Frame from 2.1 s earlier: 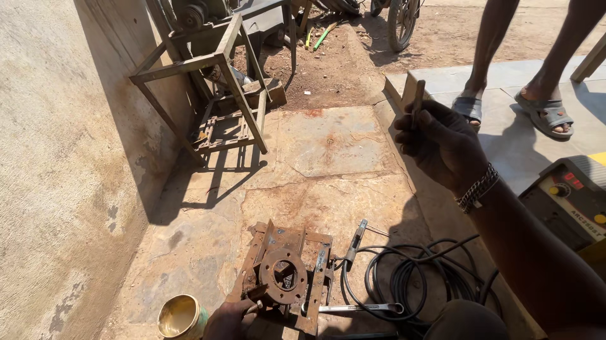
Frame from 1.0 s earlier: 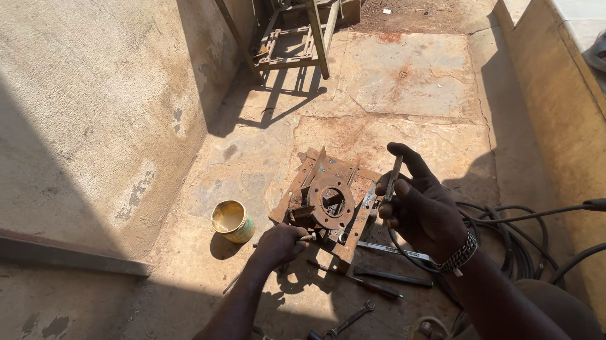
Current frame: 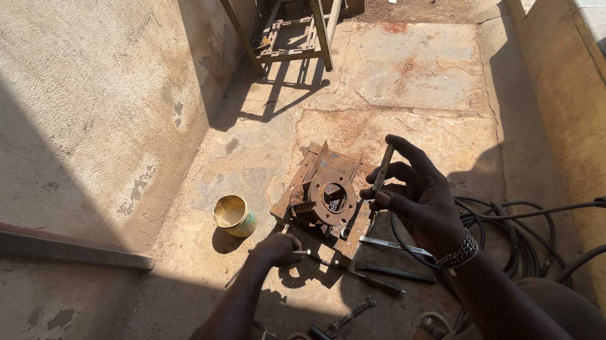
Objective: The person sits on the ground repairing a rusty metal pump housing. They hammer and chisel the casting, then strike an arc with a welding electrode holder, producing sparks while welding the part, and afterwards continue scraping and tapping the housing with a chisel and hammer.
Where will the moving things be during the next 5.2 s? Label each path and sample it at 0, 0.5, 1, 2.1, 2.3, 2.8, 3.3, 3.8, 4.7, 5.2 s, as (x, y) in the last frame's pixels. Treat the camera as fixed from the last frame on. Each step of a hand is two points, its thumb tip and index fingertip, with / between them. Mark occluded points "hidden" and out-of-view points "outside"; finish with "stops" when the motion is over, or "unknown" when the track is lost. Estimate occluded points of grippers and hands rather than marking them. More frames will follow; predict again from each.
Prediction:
short metal rod: (383, 167) (382, 173) (384, 176) (379, 178) (380, 178) (378, 180) (400, 151) outside outside hidden
long steel chisel: (289, 252) (290, 253) (291, 253) (290, 251) (289, 251) (288, 249) (297, 234) (298, 227) (289, 229) (283, 238)
left hand: (299, 259)/(298, 257) (301, 259)/(299, 259) (303, 259)/(301, 257) (297, 257)/(298, 255) (298, 257)/(299, 255) (299, 255)/(296, 255) (303, 242)/(299, 237) (305, 231)/(290, 232) (297, 235)/(287, 235) (289, 250)/(285, 239)
right hand: (383, 197)/(391, 139) (389, 199)/(384, 147) (392, 203)/(386, 148) (385, 194)/(380, 150) (389, 187)/(379, 151) (389, 185)/(375, 155) (406, 168)/(403, 130) outside outside unknown

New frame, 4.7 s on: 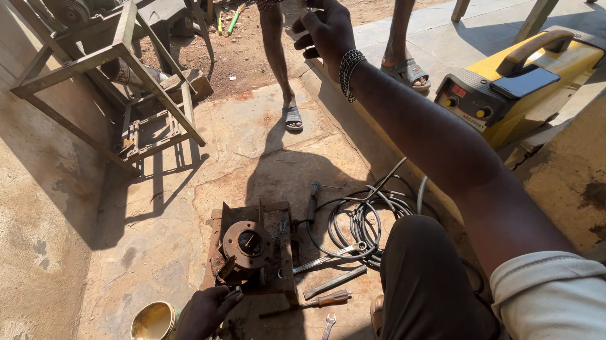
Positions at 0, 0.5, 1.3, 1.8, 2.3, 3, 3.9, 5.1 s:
long steel chisel: (230, 296) (228, 307) (217, 297) (190, 303) (274, 260) (275, 230) (269, 221) (250, 242)
small sledge hammer with black handle: outside outside outside outside outside outside outside (304, 247)
left hand: (240, 296)/(231, 303) (239, 314)/(230, 307) (223, 293)/(214, 290) (195, 300)/(189, 309) (289, 253)/(293, 244) (284, 227)/(288, 220) (271, 218)/(270, 205) (254, 240)/(254, 225)

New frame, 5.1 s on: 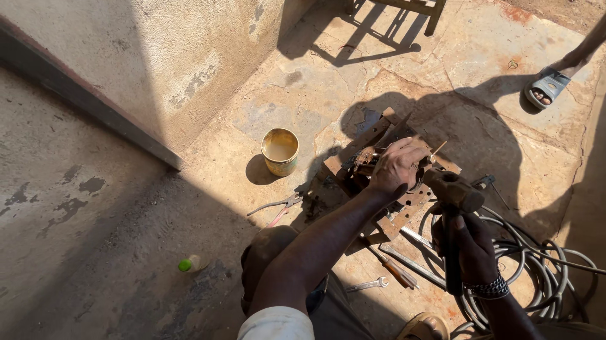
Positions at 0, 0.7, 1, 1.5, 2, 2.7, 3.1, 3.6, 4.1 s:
small sledge hammer with black handle: (454, 212) (460, 200) (466, 198) (456, 192) (453, 192) (442, 190) (454, 192) (435, 192) (432, 192)
left hand: (413, 159)/(428, 148) (431, 164)/(429, 154) (435, 159)/(423, 159) (433, 164)/(427, 152) (431, 162)/(426, 147) (428, 161)/(420, 136) (422, 165)/(419, 138) (411, 166)/(433, 146) (418, 168)/(426, 156)
right hand: (457, 219)/(435, 212) (471, 203)/(445, 202) (475, 199)/(449, 198) (460, 195)/(440, 194) (454, 192)/(439, 197) (438, 192)/(426, 192) (456, 189)/(443, 188) (437, 193)/(423, 191) (432, 198)/(421, 196)

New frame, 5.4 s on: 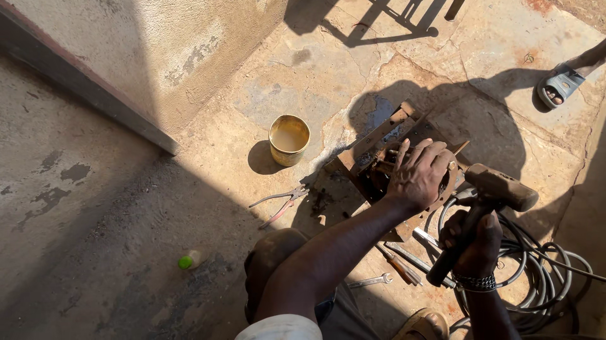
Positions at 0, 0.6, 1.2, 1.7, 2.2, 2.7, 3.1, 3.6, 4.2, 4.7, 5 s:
long steel chisel: (431, 162) (430, 160) (421, 162) (415, 160) (420, 160) (425, 159) stops
small sledge hammer with black handle: (484, 208) (473, 204) (466, 203) (448, 199) (442, 181) (465, 201) (457, 196) (477, 192) (472, 193) stops
left hand: (449, 169)/(448, 155) (439, 169)/(446, 158) (447, 175)/(445, 156) (431, 166)/(440, 148) (428, 163)/(440, 146) (425, 170)/(436, 151) (429, 165)/(443, 151) (438, 173)/(436, 138) (419, 171)/(439, 136) (429, 171)/(438, 138) (420, 162)/(431, 134)
right hand: (492, 218)/(466, 204) (476, 210)/(454, 200) (465, 206)/(446, 204) (450, 202)/(434, 203) (441, 192)/(437, 178) (464, 203)/(448, 210) (459, 199)/(444, 206) (480, 191)/(456, 189) (476, 192)/(452, 189) stops

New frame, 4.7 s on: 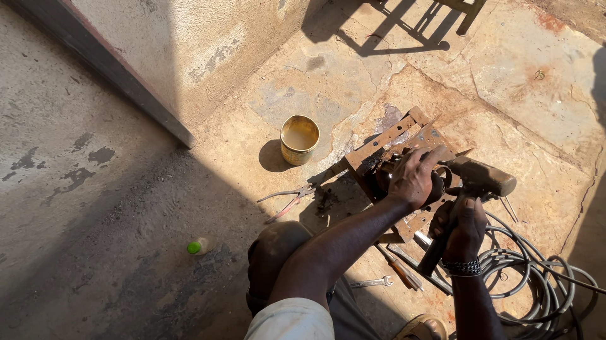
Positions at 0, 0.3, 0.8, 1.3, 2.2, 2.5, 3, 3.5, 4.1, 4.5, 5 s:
long steel chisel: (428, 161) (430, 162) (432, 165) (434, 160) (429, 156) (431, 154) (433, 160) (431, 155) (425, 157) (423, 151) (422, 150)
small sledge hammer with black handle: (471, 195) (469, 196) outside (505, 205) (471, 189) (467, 190) outside (486, 201) (453, 210) stops
left hand: (432, 174)/(441, 143) (423, 165)/(435, 139) (424, 180)/(427, 145) (429, 171)/(428, 136) (426, 161)/(430, 129) (425, 165)/(425, 143) (426, 174)/(416, 140) (423, 156)/(418, 133) (442, 150)/(459, 145) (453, 159)/(465, 141) (440, 151)/(457, 139)
right hand: (471, 198)/(450, 193) (471, 195)/(451, 194) outside (501, 208)/(478, 204) (469, 190)/(451, 189) (463, 192)/(447, 190) outside (486, 207)/(463, 207) (441, 210)/(440, 218) (443, 210)/(443, 221) (444, 211)/(444, 222)

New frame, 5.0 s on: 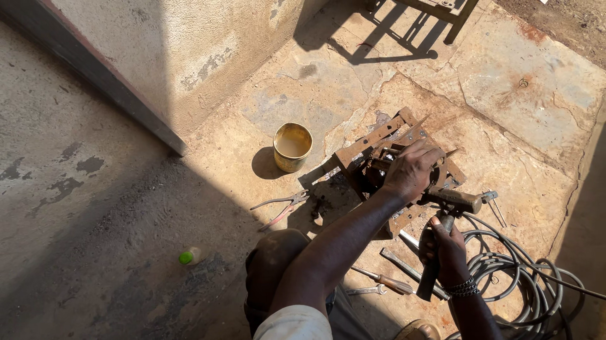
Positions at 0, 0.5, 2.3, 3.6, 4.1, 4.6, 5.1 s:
long steel chisel: (412, 158) (411, 156) (421, 164) (422, 166) (417, 164) (421, 154) (421, 154)
small sledge hammer with black handle: (446, 220) (445, 220) hidden (588, 285) (488, 200) (467, 201) (463, 203)
left hand: (429, 159)/(446, 147) (425, 159)/(442, 147) (411, 171)/(418, 142) (409, 174)/(432, 155) (411, 174)/(440, 156) (418, 166)/(436, 145) (426, 155)/(442, 148)

